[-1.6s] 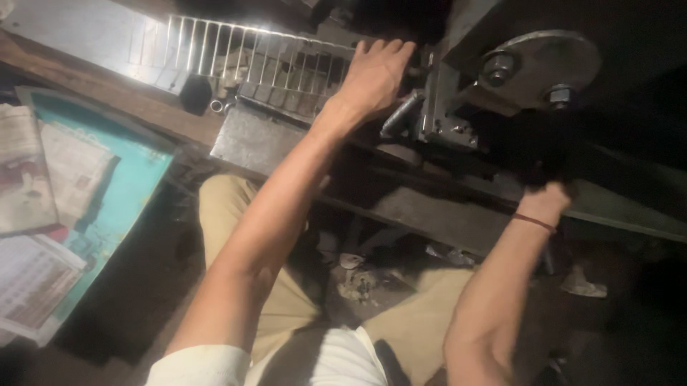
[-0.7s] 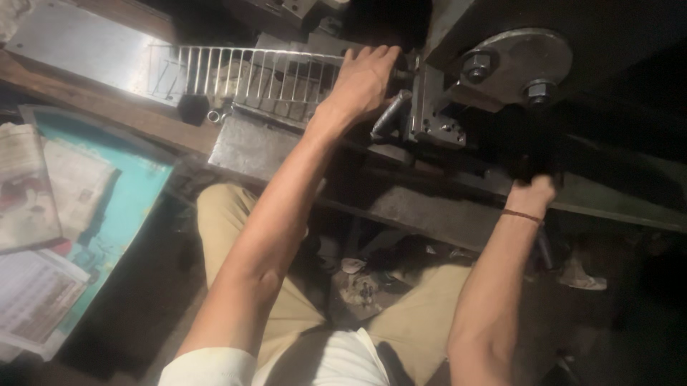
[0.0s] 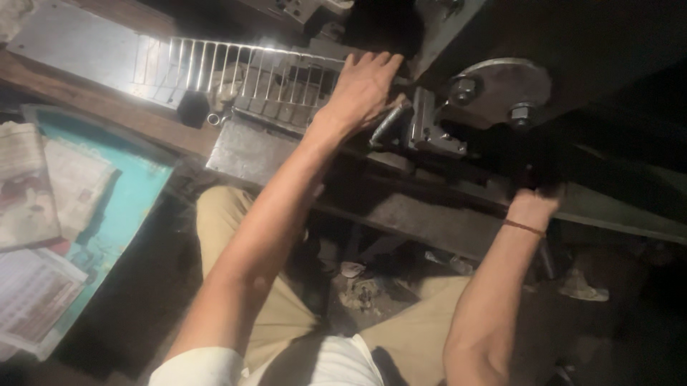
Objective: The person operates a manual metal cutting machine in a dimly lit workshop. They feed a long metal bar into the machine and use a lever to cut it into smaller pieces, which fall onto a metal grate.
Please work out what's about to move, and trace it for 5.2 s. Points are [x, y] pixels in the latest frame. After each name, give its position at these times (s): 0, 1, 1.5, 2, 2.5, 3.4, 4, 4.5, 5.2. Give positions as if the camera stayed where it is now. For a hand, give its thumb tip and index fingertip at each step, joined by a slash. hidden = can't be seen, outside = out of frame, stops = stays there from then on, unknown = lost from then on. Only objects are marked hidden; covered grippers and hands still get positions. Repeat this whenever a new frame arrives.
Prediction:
left hand: [388, 89]/[392, 56] [389, 93]/[391, 53] [395, 104]/[388, 55] [395, 100]/[389, 52] [397, 102]/[389, 52] [394, 90]/[401, 51] [393, 95]/[394, 52] [400, 101]/[391, 52] [397, 91]/[396, 50]
right hand: [568, 171]/[561, 149] [566, 156]/[560, 139] [562, 151]/[552, 133] [561, 158]/[551, 137] [564, 165]/[555, 142] [586, 165]/[574, 142] [585, 172]/[572, 147] [574, 158]/[563, 138] [587, 152]/[577, 132]

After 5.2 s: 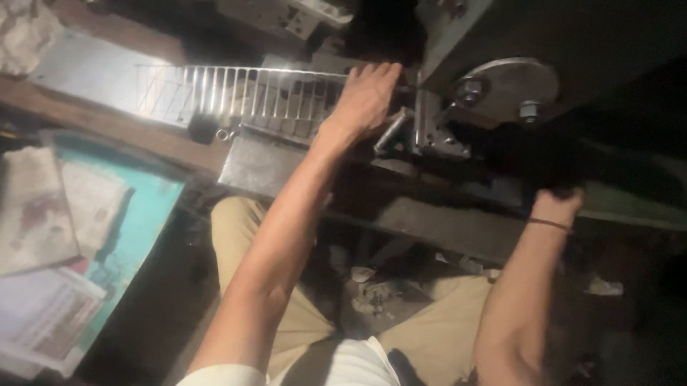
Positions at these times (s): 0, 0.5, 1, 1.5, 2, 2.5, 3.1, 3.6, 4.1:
left hand: [396, 102]/[394, 63] [410, 110]/[401, 65] [392, 94]/[397, 57] [396, 100]/[393, 58] [399, 105]/[390, 62] [406, 103]/[390, 60] [406, 110]/[392, 59] [379, 93]/[391, 61] [386, 93]/[394, 63]
right hand: [587, 155]/[576, 135] [569, 157]/[560, 139] [560, 159]/[552, 140] [547, 154]/[548, 150] [552, 154]/[549, 147] [548, 153]/[543, 146] [552, 153]/[548, 147] [546, 153]/[544, 147] [549, 158]/[544, 151]

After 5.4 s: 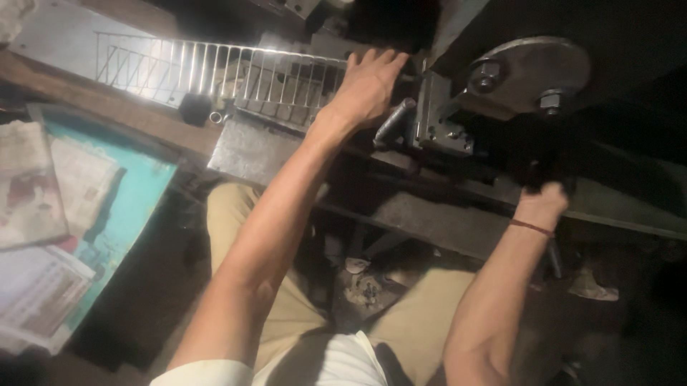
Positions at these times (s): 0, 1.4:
left hand: [387, 91]/[400, 53] [398, 82]/[405, 50]

